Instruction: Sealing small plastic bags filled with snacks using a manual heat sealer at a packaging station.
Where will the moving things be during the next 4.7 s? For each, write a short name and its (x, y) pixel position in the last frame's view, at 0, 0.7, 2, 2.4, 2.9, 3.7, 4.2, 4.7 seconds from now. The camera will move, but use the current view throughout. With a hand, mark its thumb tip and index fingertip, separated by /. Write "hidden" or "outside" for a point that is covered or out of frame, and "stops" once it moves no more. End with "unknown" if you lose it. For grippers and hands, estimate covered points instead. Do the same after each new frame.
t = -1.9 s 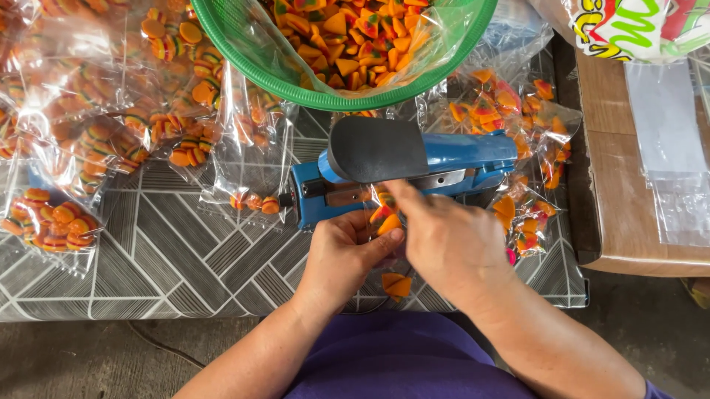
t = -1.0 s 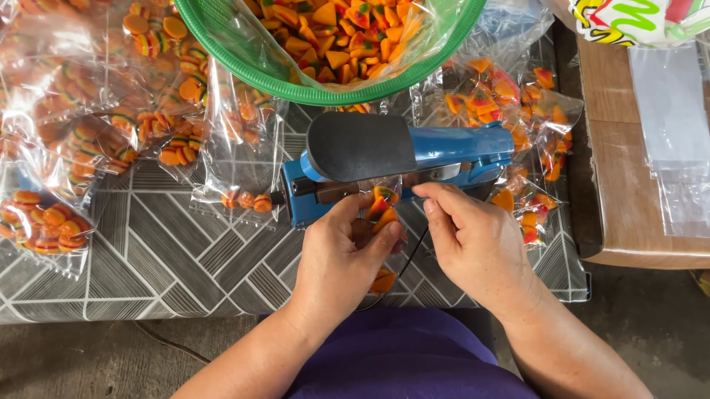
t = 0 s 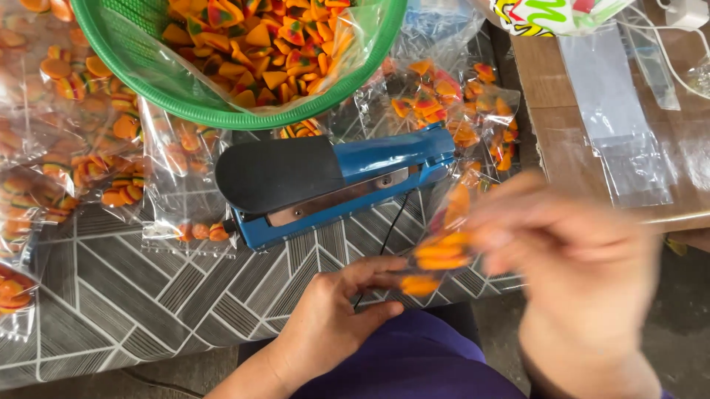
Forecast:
small clear bag of orange gummies: (438, 257) (475, 119) stops
small clear bag of orange gummies: (459, 199) (459, 199) (329, 267) (311, 238) (331, 213) stops
left hand: (401, 309)/(408, 260) (387, 296)/(390, 257) (352, 259)/(357, 256) (342, 257)/(345, 257) (357, 227)/(359, 227) (356, 218)/(363, 223) (360, 232)/(366, 231) (360, 229)/(365, 230)
right hand: (480, 230)/(479, 223) (492, 125)/(502, 123) (310, 220)/(327, 206) (326, 272)/(318, 256) (339, 97)/(346, 135) (323, 119)/(353, 150) (335, 121)/(344, 131) (339, 121)/(343, 127)

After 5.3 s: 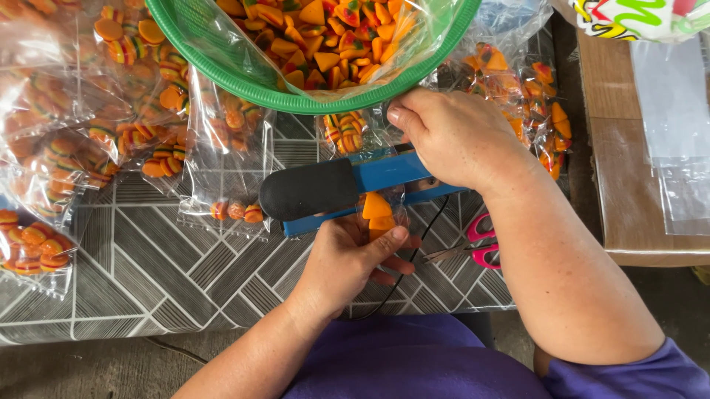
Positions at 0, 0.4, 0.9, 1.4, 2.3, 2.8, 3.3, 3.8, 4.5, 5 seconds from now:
small clear bag of orange gummies: (378, 206) (380, 209) (378, 209) (376, 212) (394, 239) (387, 231) (381, 223) stops
left hand: (404, 229)/(408, 226) (407, 234)/(407, 225) (406, 240)/(405, 237) (404, 242)/(405, 243) (415, 273)/(391, 276) (405, 261)/(395, 242) (394, 246)/(397, 235) stops
right hand: (395, 113)/(395, 121) (422, 92)/(417, 119) (417, 220)/(399, 184) (407, 229)/(386, 193) (409, 241)/(398, 241) (399, 217)/(401, 251) (445, 97)/(456, 132) (409, 104)/(410, 135) (402, 115)/(438, 151) (403, 115)/(432, 149)

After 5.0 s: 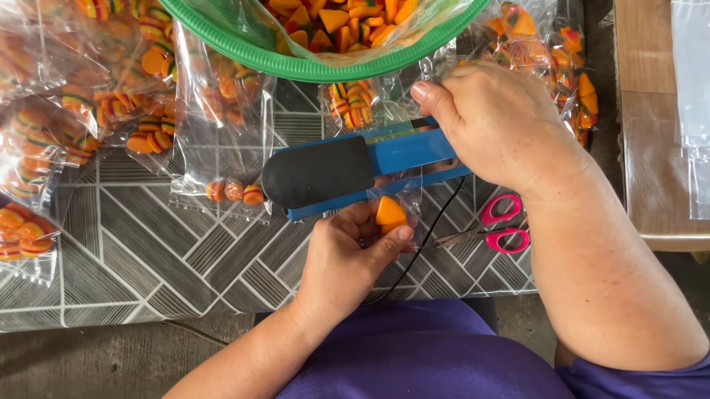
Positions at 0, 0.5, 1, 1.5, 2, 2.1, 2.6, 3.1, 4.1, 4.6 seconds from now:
blue heat sealer with black handle: (390, 156) (395, 152) (413, 152) stops
small clear bag of orange gummies: (392, 206) (393, 207) (390, 206) (383, 208) (411, 209) (410, 217) (390, 257) (387, 255) (412, 274) (400, 268)
left hand: (409, 229)/(408, 216) (418, 232)/(406, 218) (410, 234)/(410, 217) (398, 238)/(399, 243) (422, 246)/(420, 213) (423, 258)/(405, 255) (351, 180)/(368, 183) (361, 189)/(350, 209) (434, 239)/(435, 244) (423, 237)/(424, 233)
right hand: (420, 85)/(451, 125) (424, 75)/(430, 124) (448, 217)/(432, 190) (405, 211)/(377, 170) (446, 210)/(419, 197) (424, 214)/(414, 221) (397, 263)/(397, 278) (393, 261)/(395, 276) outside/(503, 8) outside

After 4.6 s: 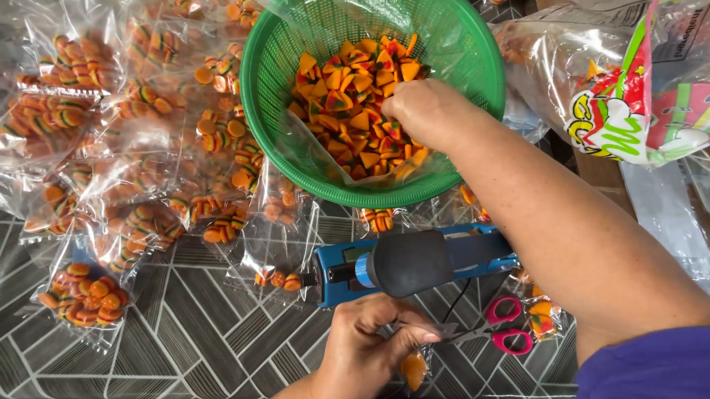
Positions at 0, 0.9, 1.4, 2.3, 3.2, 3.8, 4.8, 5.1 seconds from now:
small clear bag of orange gummies: (415, 358) (417, 360) (457, 375) (494, 351) (474, 348) (470, 354) (482, 353) (493, 338)
handful of orange triangular gummies: hidden (414, 78) (542, 291) (538, 277) (507, 292) (497, 305) (502, 324) (497, 326)
left hand: (433, 332)/(434, 329) (446, 324)/(443, 322) (499, 347)/(485, 346) (498, 338)/(505, 303) (479, 321)/(480, 294) (494, 340)/(482, 281) (502, 349)/(489, 288) (514, 359)/(507, 294)
right hand: (398, 119)/(379, 111) (421, 82)/(412, 62) (554, 294)/(562, 281) (553, 289)/(568, 263) (513, 295)/(509, 287) (507, 296)/(498, 290) (523, 348)/(510, 321) (513, 340)/(514, 343)

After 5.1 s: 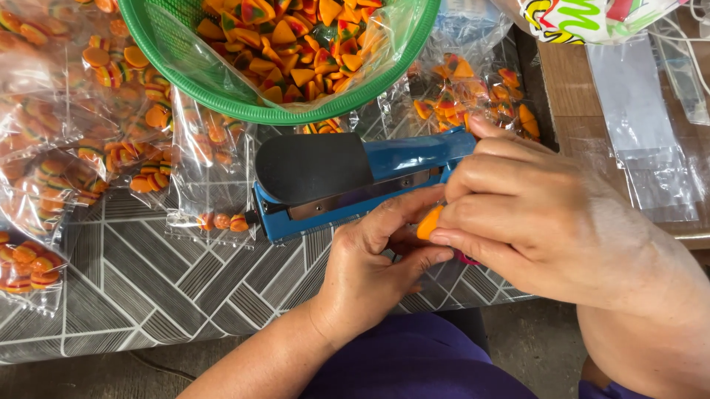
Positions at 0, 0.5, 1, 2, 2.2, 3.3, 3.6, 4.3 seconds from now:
small clear bag of orange gummies: (427, 235) (436, 263) (395, 272) (359, 250) (356, 256) (370, 262) (365, 275) (361, 250)
handful of orange triangular gummies: (430, 223) (434, 264) (398, 264) (350, 227) (347, 227) (370, 256) (364, 264) (358, 244)
left hand: (454, 255)/(445, 191) (449, 292)/(449, 234) (404, 278)/(403, 254) (370, 249)/(368, 251) (368, 242)/(373, 243) (380, 281)/(384, 263) (354, 249)/(368, 232) (384, 282)/(378, 247)
right hand: (439, 230)/(443, 235) (452, 282)/(459, 263) (391, 246)/(397, 246) (343, 269)/(342, 189) (351, 242)/(328, 196) (379, 234)/(375, 231) (371, 248)/(388, 247) (373, 192)/(366, 212)

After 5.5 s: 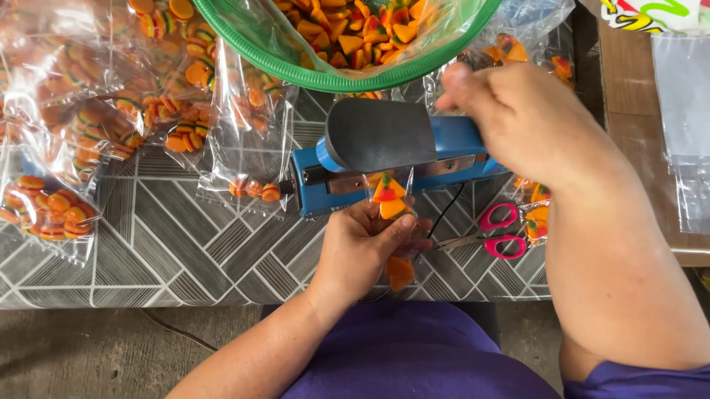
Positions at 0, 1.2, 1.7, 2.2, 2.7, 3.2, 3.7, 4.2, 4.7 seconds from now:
blue heat sealer with black handle: (410, 146) (399, 162) (399, 162) (399, 161) (399, 161) (399, 161) (401, 157) (413, 143) (413, 143)
left hand: (412, 216)/(415, 214) (416, 222)/(415, 217) (419, 222)/(417, 218) (417, 223)/(415, 215) (418, 223)/(417, 210) (418, 224)/(417, 217) (426, 226)/(417, 212) (421, 233)/(414, 209) (401, 237)/(403, 233)
right hand: (448, 68)/(442, 121) (401, 106)/(444, 144) (400, 108)/(442, 139) (401, 106)/(441, 138) (403, 107)/(443, 140) (405, 105)/(438, 139) (411, 90)/(426, 133) (431, 204)/(403, 167) (410, 220)/(365, 166)

